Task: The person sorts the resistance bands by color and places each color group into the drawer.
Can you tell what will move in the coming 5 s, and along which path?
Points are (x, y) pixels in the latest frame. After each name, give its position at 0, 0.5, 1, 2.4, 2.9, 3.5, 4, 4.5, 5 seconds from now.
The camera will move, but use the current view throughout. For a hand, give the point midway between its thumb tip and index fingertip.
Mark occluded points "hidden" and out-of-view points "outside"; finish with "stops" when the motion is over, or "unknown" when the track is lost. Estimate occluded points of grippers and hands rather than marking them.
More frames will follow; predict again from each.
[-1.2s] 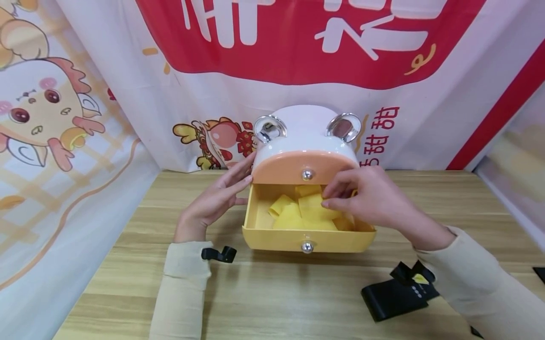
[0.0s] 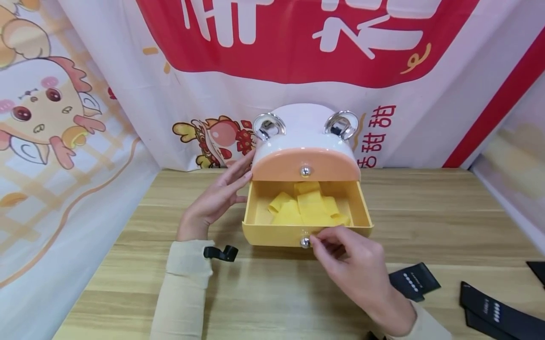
yellow drawer: (307, 220) (307, 219) (305, 207) (304, 192) stops
gray-green drawer: hidden hidden hidden (296, 211) (301, 211) (301, 212) (301, 211) (302, 213) (304, 225)
right hand: (310, 241) (300, 243) (296, 227) (300, 205) (297, 214) (295, 216) (295, 215) (297, 221) (300, 244)

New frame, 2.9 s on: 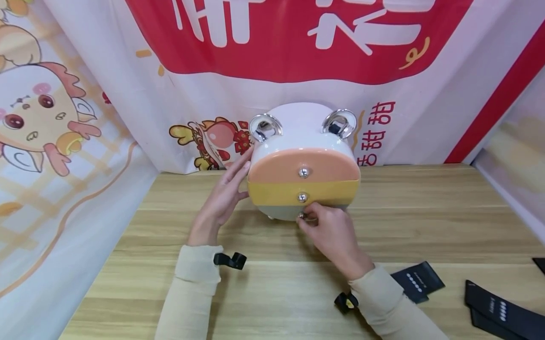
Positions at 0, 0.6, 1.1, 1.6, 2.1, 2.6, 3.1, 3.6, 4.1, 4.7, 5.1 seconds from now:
gray-green drawer: (301, 212) (301, 213) (301, 212) (302, 214) (304, 226) (305, 231) stops
black resistance band: (415, 282) (415, 282) (415, 282) (415, 282) (415, 282) (415, 282) (415, 282) (405, 291) (393, 285) (382, 267) (363, 258)
right hand: (297, 216) (295, 217) (295, 216) (297, 222) (300, 246) (299, 256) (353, 276) (362, 303) (372, 284) (376, 248) (367, 241)

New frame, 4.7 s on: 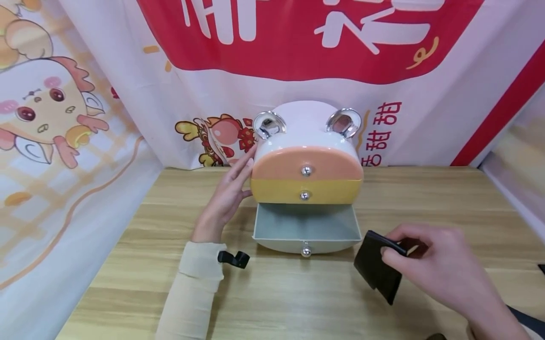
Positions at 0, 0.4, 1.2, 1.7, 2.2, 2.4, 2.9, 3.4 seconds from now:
black resistance band: (380, 264) (361, 255) (318, 215) (286, 208) (287, 214) (292, 216) (301, 223) (305, 223)
right hand: (377, 248) (368, 241) (329, 200) (298, 198) (294, 203) (302, 205) (314, 213) (319, 216)

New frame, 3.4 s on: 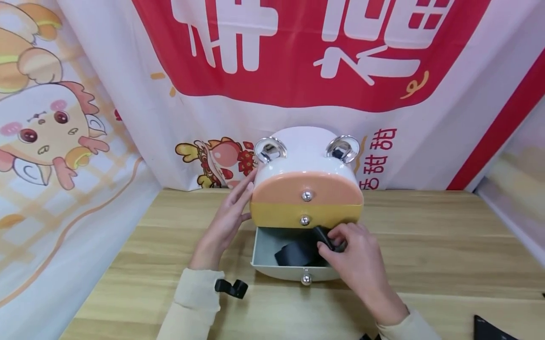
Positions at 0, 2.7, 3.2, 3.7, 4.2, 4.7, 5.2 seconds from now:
black resistance band: (492, 331) hidden hidden (447, 271) (389, 231) (323, 234) (283, 243)

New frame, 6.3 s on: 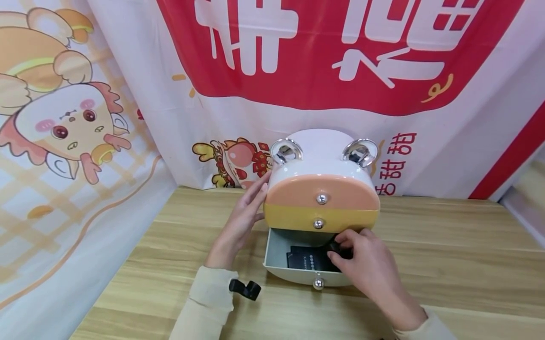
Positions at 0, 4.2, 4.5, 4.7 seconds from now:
black resistance band: hidden hidden (471, 279) (450, 269)

